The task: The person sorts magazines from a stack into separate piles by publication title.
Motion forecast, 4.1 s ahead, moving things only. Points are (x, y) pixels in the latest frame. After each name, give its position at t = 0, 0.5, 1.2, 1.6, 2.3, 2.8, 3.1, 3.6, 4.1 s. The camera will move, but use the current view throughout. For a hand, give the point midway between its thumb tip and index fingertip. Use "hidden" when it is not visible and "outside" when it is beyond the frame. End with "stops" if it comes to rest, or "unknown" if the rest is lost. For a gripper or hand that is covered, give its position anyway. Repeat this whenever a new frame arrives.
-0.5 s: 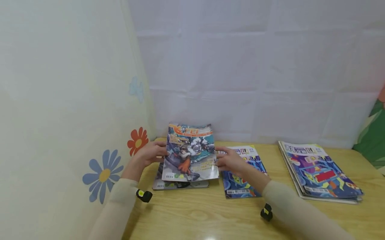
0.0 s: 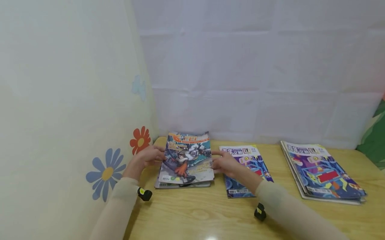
left hand: (155, 153) (154, 155) (153, 156) (153, 154) (165, 144) (192, 151) (202, 156) (210, 162) (216, 163)
right hand: (199, 159) (198, 161) (200, 163) (204, 162) (232, 159) (250, 163) (255, 166) (253, 170) (252, 169)

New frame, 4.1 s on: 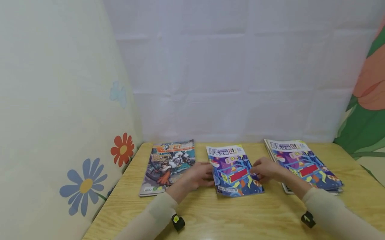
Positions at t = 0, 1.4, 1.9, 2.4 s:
purple magazine with white header: (233, 170) (234, 150) (248, 154) (275, 154)
left hand: (202, 166) (203, 151) (216, 153) (240, 153)
right hand: (238, 169) (242, 160) (258, 164) (284, 163)

